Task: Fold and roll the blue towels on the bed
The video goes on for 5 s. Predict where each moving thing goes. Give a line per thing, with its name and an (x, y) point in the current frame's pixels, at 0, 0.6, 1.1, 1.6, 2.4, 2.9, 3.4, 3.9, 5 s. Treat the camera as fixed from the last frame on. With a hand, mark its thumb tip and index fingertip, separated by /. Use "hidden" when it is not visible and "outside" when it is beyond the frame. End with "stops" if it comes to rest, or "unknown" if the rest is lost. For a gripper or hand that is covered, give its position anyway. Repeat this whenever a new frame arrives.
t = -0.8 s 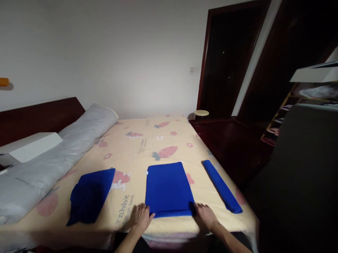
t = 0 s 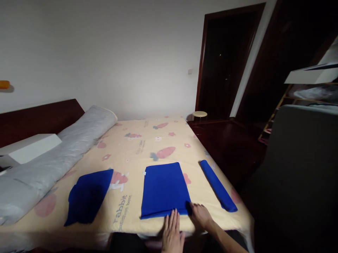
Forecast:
left hand: (179, 233)/(180, 213) (161, 222)/(163, 209) (160, 223)/(163, 209) (153, 217)/(154, 204) (171, 224)/(174, 212) (157, 219)/(160, 207) (157, 219)/(160, 207) (157, 219)/(161, 208) (152, 211)/(153, 200)
right hand: (193, 212)/(190, 204) (188, 211)/(185, 207) (167, 228)/(160, 215) (182, 220)/(179, 209) (186, 216)/(183, 208) (179, 220)/(176, 206) (174, 213)/(170, 204) (166, 216)/(163, 208) (175, 209)/(174, 198)

